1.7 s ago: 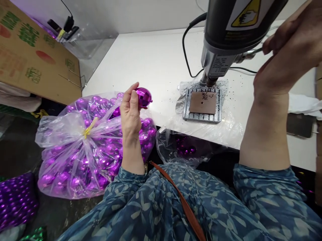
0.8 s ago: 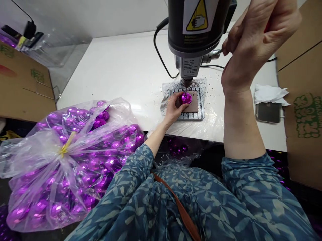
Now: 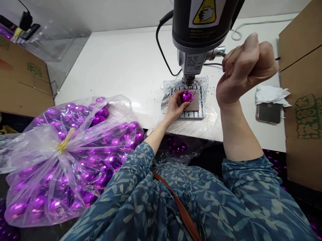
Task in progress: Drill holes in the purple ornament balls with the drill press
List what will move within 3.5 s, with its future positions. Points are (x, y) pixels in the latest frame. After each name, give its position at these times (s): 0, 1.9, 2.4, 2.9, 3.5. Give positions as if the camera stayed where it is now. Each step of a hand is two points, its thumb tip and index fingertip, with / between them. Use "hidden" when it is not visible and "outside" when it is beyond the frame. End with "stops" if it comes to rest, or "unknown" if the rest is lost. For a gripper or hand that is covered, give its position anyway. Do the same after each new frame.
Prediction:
drill press feed lever: (225, 56) hidden hidden (227, 46) (230, 48)
purple ornament ball: hidden hidden (120, 124) (156, 100) (182, 95)
left hand: (190, 102)/(185, 92) (119, 123)/(119, 119) (126, 126)/(123, 121) (145, 95)/(150, 90) (183, 96)/(179, 89)

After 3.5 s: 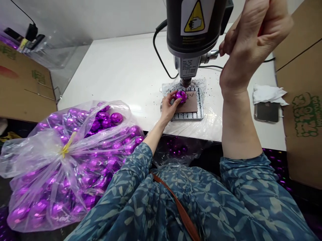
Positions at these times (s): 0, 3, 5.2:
left hand: (181, 98)/(178, 91) (131, 101)/(134, 98) (115, 120)/(113, 115)
right hand: outside/(244, 26) outside/(242, 12) unknown

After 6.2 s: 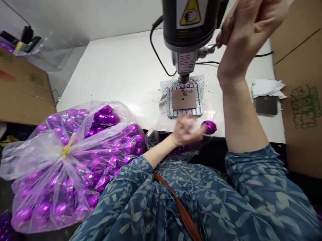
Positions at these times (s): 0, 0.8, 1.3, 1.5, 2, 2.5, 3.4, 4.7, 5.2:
drill press feed lever: (217, 44) (220, 43) (220, 41) (219, 42) (220, 42) (217, 48) (215, 54) hidden hidden
purple ornament ball: (154, 113) (180, 111) (178, 95) (180, 95) (184, 95) (185, 94) (185, 94) hidden hidden
right hand: outside/(243, 5) outside/(242, 10) outside/(245, 14) outside/(244, 15) outside/(241, 13) (252, 10)/outside (236, 49)/(227, 75) unknown

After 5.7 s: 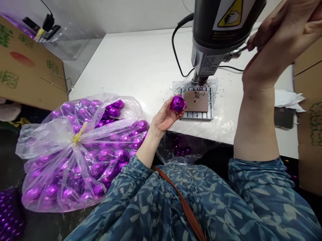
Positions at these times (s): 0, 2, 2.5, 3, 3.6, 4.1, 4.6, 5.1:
purple ornament ball: hidden (132, 122) (121, 112) (175, 104) (180, 99) (188, 96) (194, 96) (198, 98)
left hand: (173, 95)/(182, 95) (133, 125)/(133, 120) (130, 112)/(123, 104) (167, 94)/(176, 94) (171, 90)/(178, 89) (190, 94)/(183, 91) (198, 100)/(191, 91) (203, 104)/(197, 93)

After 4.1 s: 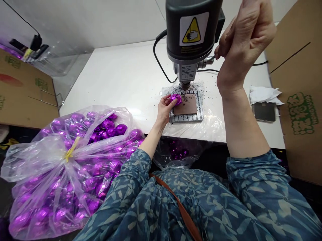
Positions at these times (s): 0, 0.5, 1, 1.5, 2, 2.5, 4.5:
drill press feed lever: (215, 56) (216, 57) (216, 57) (215, 64) (213, 66) (212, 69) hidden
purple ornament ball: (176, 100) (182, 100) (185, 101) (186, 101) (185, 101) (185, 102) hidden
left hand: (177, 99)/(171, 96) (186, 103)/(179, 95) (190, 106)/(184, 97) (189, 105)/(182, 98) (190, 105)/(183, 98) (190, 105)/(183, 98) (156, 106)/(157, 103)
right hand: (253, 1)/(237, 10) (255, 2)/(233, 16) (256, 2)/(239, 4) (247, 38)/(225, 63) (231, 61)/(225, 78) (225, 69)/(219, 86) unknown

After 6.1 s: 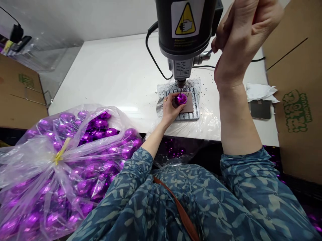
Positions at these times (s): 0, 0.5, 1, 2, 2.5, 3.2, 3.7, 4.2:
drill press feed lever: (212, 50) (211, 59) (210, 63) hidden hidden (212, 49) stops
purple ornament ball: (182, 99) (181, 99) (182, 100) (174, 154) hidden hidden hidden hidden
purple ornament ball: hidden hidden hidden hidden (111, 126) (169, 103) (178, 100) (181, 98)
left hand: (184, 105)/(179, 95) (185, 105)/(179, 95) (185, 104)/(179, 95) (174, 147)/(173, 137) (116, 129)/(109, 122) (169, 102)/(165, 96) (181, 103)/(177, 94) (186, 103)/(178, 95)
right hand: outside/(232, 16) (233, 47)/(217, 38) (222, 68)/(216, 82) unknown

